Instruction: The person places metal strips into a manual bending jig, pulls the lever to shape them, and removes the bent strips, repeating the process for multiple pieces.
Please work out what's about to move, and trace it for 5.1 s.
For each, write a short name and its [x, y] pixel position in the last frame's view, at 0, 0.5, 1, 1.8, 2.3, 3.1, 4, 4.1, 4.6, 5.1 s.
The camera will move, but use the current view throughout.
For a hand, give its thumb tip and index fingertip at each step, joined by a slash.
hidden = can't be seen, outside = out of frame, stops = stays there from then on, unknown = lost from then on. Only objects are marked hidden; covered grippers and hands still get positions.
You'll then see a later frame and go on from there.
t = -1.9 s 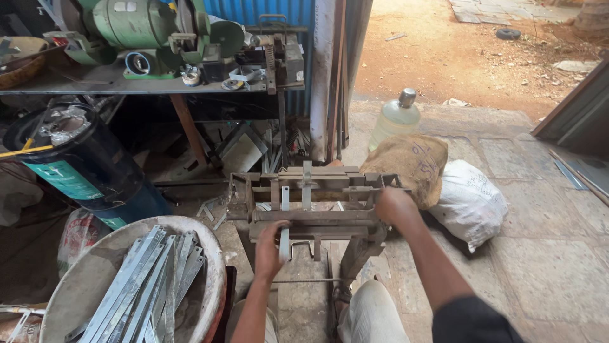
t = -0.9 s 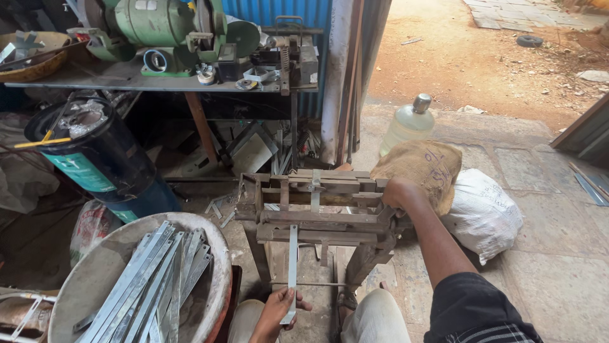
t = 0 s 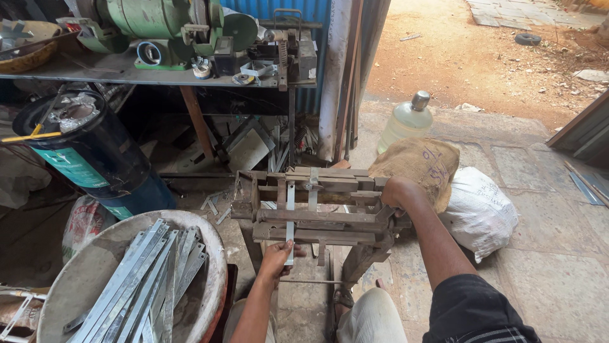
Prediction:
galvanized metal strip: [290, 224] [291, 225] [290, 223] [292, 209] [316, 271] hidden hidden hidden hidden hidden
rusty bending jig lever: [387, 209] [386, 210] [393, 220] [389, 213] [384, 206] [386, 206] [386, 206] [389, 207] stops
left hand: [292, 241]/[299, 249] [291, 242]/[298, 246] [290, 240]/[298, 244] [294, 241]/[288, 227] [299, 301]/[304, 295] [422, 303]/[433, 287] [168, 295]/[150, 289] [158, 296]/[142, 292] [142, 309]/[138, 309] [139, 311]/[128, 312]
right hand: [391, 199]/[393, 210] [391, 200]/[392, 208] [386, 214]/[391, 210] [391, 205]/[393, 211] [385, 201]/[389, 210] [396, 210]/[399, 211] [397, 208]/[399, 210] [403, 209]/[404, 210] [392, 202]/[397, 211] [390, 200]/[396, 210]

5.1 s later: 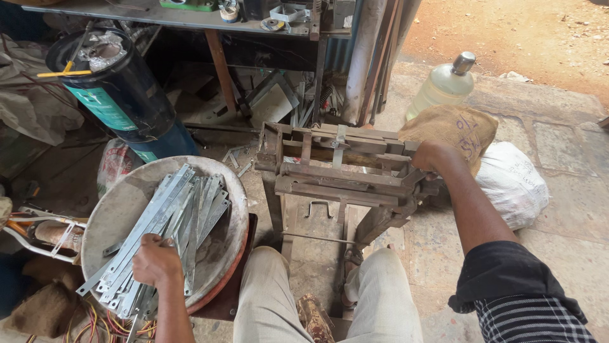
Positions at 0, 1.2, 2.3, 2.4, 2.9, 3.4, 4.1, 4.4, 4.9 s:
galvanized metal strip: [152, 278] [303, 226] [309, 203] [311, 199] stops
rusty bending jig lever: [416, 174] [416, 172] [415, 174] [415, 173] [417, 172] [416, 170] [416, 173] [421, 192] [414, 211]
left hand: [169, 243]/[159, 243] [303, 223]/[311, 228] [312, 194]/[317, 204] [313, 190]/[318, 201] [316, 188]/[321, 197] [315, 188]/[320, 197] [315, 187]/[320, 196] [312, 186]/[317, 195] [291, 198]/[292, 186]
right hand: [417, 163]/[422, 174] [422, 163]/[424, 174] [420, 164]/[423, 172] [420, 164]/[421, 171] [419, 160]/[421, 170] [420, 161]/[422, 170] [421, 161]/[422, 167] [412, 185]/[420, 187] [403, 213]/[418, 202]

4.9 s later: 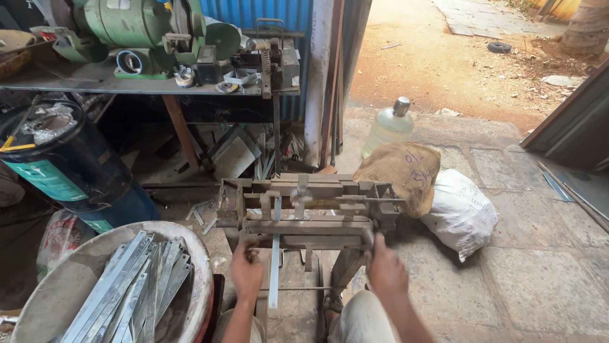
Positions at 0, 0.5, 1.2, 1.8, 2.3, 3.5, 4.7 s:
galvanized metal strip: [275, 252] [275, 253] [269, 284] [278, 235] [279, 232] [278, 241] [330, 290]
rusty bending jig lever: [377, 250] [369, 213] [370, 216] [371, 215] [372, 214] [371, 253] [371, 209]
left hand: [255, 255]/[254, 242] [281, 263]/[276, 256] [270, 306]/[276, 304] [279, 253]/[285, 257] [279, 250]/[285, 250] [258, 252]/[260, 245] [310, 307]/[315, 300]
right hand: [367, 254]/[379, 240] [366, 206]/[372, 211] [371, 205]/[375, 209] [372, 204]/[376, 210] [372, 203]/[377, 210] [366, 262]/[375, 261] [384, 216]/[379, 214]

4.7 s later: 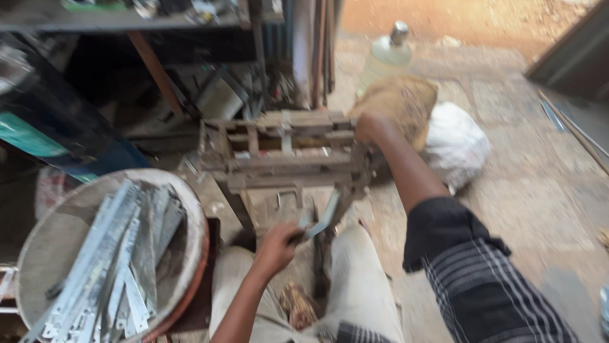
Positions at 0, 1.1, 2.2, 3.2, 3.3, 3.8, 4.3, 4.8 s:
galvanized metal strip: hidden hidden [119, 252] [266, 230] [265, 225] [263, 196] [266, 195] [266, 192]
left hand: [300, 240]/[304, 233] [311, 235]/[306, 224] [113, 239]/[110, 233] [267, 209]/[275, 216] [266, 195]/[275, 203] [263, 196]/[272, 200] [266, 190]/[274, 191] [267, 189]/[276, 190]
right hand: [375, 153]/[370, 151] [354, 138]/[360, 145] [363, 133]/[370, 126] stops

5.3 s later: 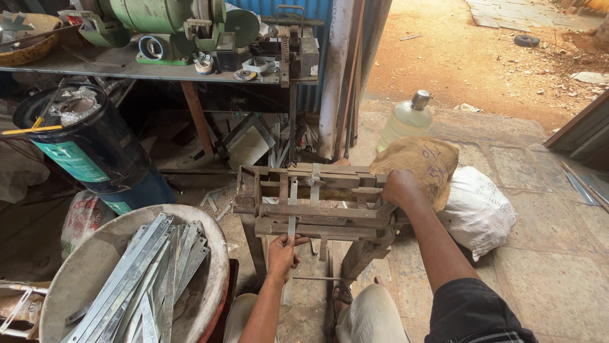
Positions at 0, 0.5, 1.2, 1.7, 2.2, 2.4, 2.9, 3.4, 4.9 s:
galvanized metal strip: [290, 240] [290, 240] [292, 251] [291, 219] [275, 272] [281, 273] [290, 251] [293, 223] [293, 217]
rusty bending jig lever: [388, 205] [388, 205] [387, 247] [390, 215] [390, 205] [391, 206] [389, 206] [389, 206] [395, 234]
left hand: [291, 236]/[299, 238] [291, 236]/[299, 238] [276, 235]/[277, 233] [288, 233]/[294, 218] [280, 267]/[278, 251] [282, 276]/[291, 273] [291, 248]/[299, 256] [292, 241]/[297, 246] [290, 229]/[298, 239]
right hand: [389, 192]/[394, 186] [391, 193]/[395, 188] [380, 257]/[391, 250] [382, 208]/[395, 207] [384, 197]/[392, 205] [386, 199]/[395, 205] [386, 199]/[395, 206] [386, 199]/[393, 206] [387, 234]/[397, 233]

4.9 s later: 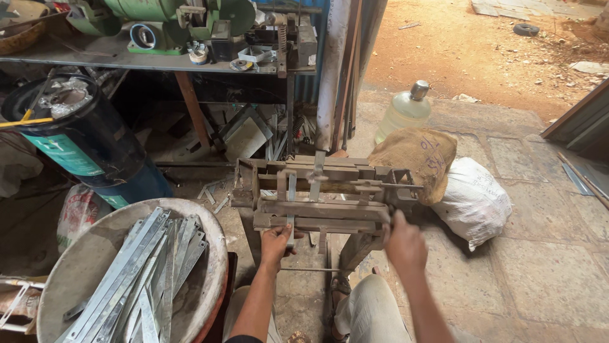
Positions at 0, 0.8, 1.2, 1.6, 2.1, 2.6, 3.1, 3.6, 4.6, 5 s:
galvanized metal strip: [291, 212] [294, 200] [267, 252] [357, 275] [420, 314] hidden hidden hidden hidden hidden
galvanized metal strip: hidden hidden hidden hidden hidden hidden hidden hidden [255, 253] [298, 261]
rusty bending jig lever: [394, 227] [385, 199] [385, 199] [383, 198] [380, 195] [384, 195] [384, 193] [389, 199] stops
left hand: [288, 224]/[296, 233] [290, 226]/[288, 218] [268, 262]/[274, 265] [349, 278]/[355, 271] [410, 307]/[415, 310] [411, 298]/[415, 288] [203, 282]/[195, 274] [179, 294]/[161, 291] [253, 272]/[255, 271] [285, 280]/[291, 276]
right hand: [386, 227]/[396, 226] [379, 194]/[389, 198] [381, 191]/[390, 196] [377, 193]/[385, 198] [374, 190]/[384, 196] [378, 189]/[383, 195] [378, 187]/[387, 189] [386, 193]/[398, 201] stops

